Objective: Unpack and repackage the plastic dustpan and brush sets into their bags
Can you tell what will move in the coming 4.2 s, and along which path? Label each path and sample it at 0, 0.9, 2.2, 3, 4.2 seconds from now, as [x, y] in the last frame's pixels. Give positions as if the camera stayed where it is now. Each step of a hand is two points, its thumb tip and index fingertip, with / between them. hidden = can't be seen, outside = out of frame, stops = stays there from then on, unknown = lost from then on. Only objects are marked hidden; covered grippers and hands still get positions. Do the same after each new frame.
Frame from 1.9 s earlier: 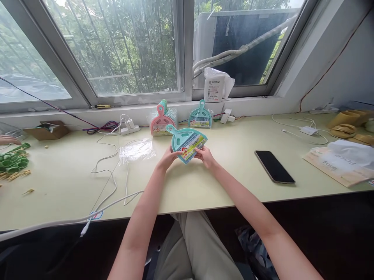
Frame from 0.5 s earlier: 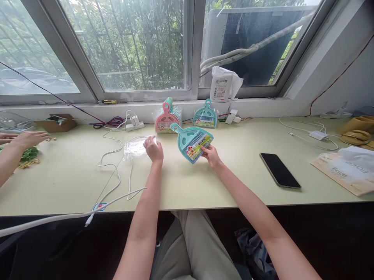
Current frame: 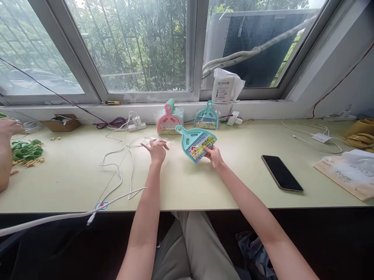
clear plastic bag: [155, 145] [167, 148] [168, 141] [179, 128] [182, 129]
left hand: [161, 149]/[168, 151] [176, 153]/[175, 146] [173, 150]/[180, 142] [171, 141]/[163, 131] [185, 144]/[188, 143]

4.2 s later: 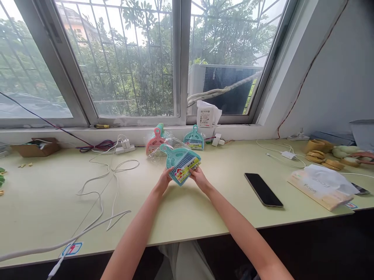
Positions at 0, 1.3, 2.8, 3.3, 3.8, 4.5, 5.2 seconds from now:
teal dustpan and brush set: [182, 163] [186, 160] [188, 158] [188, 158] [177, 157] [183, 165] [189, 163]
clear plastic bag: [171, 152] [179, 152] [185, 155] [187, 157] [178, 159] [183, 165] [189, 163]
left hand: [174, 166]/[177, 164] [182, 168]/[186, 165] [185, 170]/[184, 164] [185, 171]/[184, 165] [174, 167]/[172, 162] [179, 173]/[180, 170] [186, 174]/[178, 160]
right hand: [189, 168]/[189, 165] [191, 166]/[193, 163] [193, 165]/[195, 161] [193, 165]/[195, 162] [207, 166]/[203, 158] [196, 166]/[195, 167] [201, 166]/[201, 163]

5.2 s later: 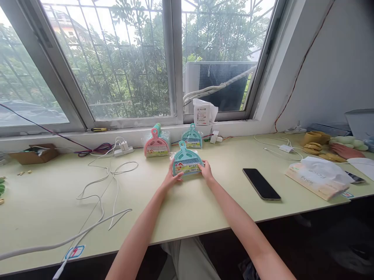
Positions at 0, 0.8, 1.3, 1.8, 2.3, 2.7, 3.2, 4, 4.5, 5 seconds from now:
teal dustpan and brush set: [187, 162] [181, 165] [180, 166] [180, 163] [183, 161] [185, 161] [184, 161] [191, 156] [193, 142] [191, 139]
clear plastic bag: [187, 162] [181, 165] [180, 166] [180, 163] [183, 161] [185, 161] [184, 161] [191, 156] [193, 142] [191, 139]
left hand: [183, 173]/[176, 160] [173, 168]/[174, 171] [175, 171]/[166, 164] [174, 175]/[167, 167] [175, 174]/[175, 165] [183, 178]/[176, 165] [178, 173]/[175, 165] [173, 169]/[169, 162] [172, 172]/[176, 171] [173, 172]/[177, 172]
right hand: [199, 164]/[199, 161] [191, 165]/[191, 164] [193, 168]/[193, 169] [193, 169]/[193, 165] [196, 165]/[197, 159] [199, 165]/[198, 160] [194, 165]/[196, 160] [199, 165]/[202, 162] [199, 151]/[204, 147] [198, 146]/[203, 143]

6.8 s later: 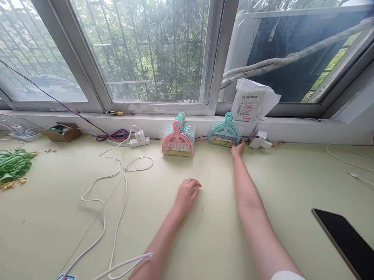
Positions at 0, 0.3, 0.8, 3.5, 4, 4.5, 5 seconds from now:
pink dustpan and brush set: [177, 142] [177, 142] [177, 143] [208, 204] [207, 201] [201, 194] [195, 188]
clear plastic bag: [177, 142] [177, 142] [177, 143] [209, 202] [208, 200] [202, 193] [196, 186]
colorful paper label card: [177, 152] [177, 152] [177, 153] [212, 214] [211, 211] [206, 203] [201, 194]
left hand: [196, 188]/[202, 189] [196, 188]/[202, 189] [178, 177]/[183, 175] [197, 188]/[194, 182] [195, 187]/[192, 182] unknown
right hand: [232, 140]/[239, 139] [238, 139]/[246, 137] [191, 156]/[192, 152] unknown

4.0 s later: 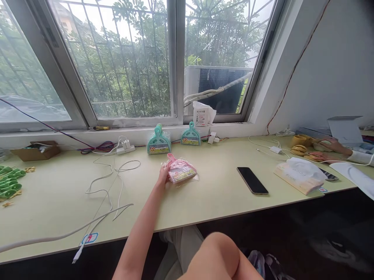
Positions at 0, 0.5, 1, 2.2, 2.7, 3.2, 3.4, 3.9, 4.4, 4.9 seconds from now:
pink dustpan and brush set: [181, 170] [177, 166] [174, 162] [183, 161] [183, 162] [182, 163] [182, 163] [183, 163] [181, 170] [181, 171]
clear plastic bag: [182, 171] [178, 167] [174, 164] [183, 163] [183, 164] [182, 165] [181, 164] [181, 163] [176, 171] [176, 172]
colorful paper label card: [184, 177] [181, 172] [178, 168] [187, 165] [187, 166] [188, 166] [187, 166] [189, 165] [189, 170] [189, 170]

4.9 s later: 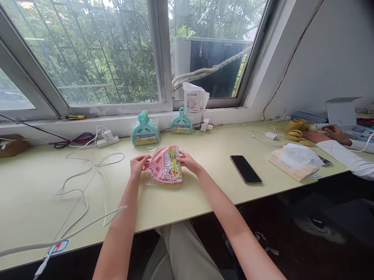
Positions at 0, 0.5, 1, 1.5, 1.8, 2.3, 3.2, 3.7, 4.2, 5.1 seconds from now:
pink dustpan and brush set: [165, 165] [167, 163] [172, 155] [178, 151] [171, 156] [163, 160] [172, 168] [174, 171] [177, 170] [173, 169]
clear plastic bag: [161, 166] [153, 166] [133, 153] [115, 166] stops
colorful paper label card: [175, 164] [175, 161] [180, 156] [184, 153] [177, 157] [191, 156] [214, 153] stops
left hand: [150, 155]/[150, 157] [140, 156]/[140, 157] [113, 166]/[113, 161] [116, 159]/[104, 158] [162, 155]/[163, 152] [153, 155]/[157, 155] [164, 157]/[170, 160] [166, 158]/[172, 164] [168, 158]/[173, 161] [162, 162]/[166, 154]
right hand: [175, 159]/[173, 153] [177, 157]/[175, 151] [183, 152]/[182, 147] [187, 150]/[188, 146] [180, 155]/[180, 149] unknown

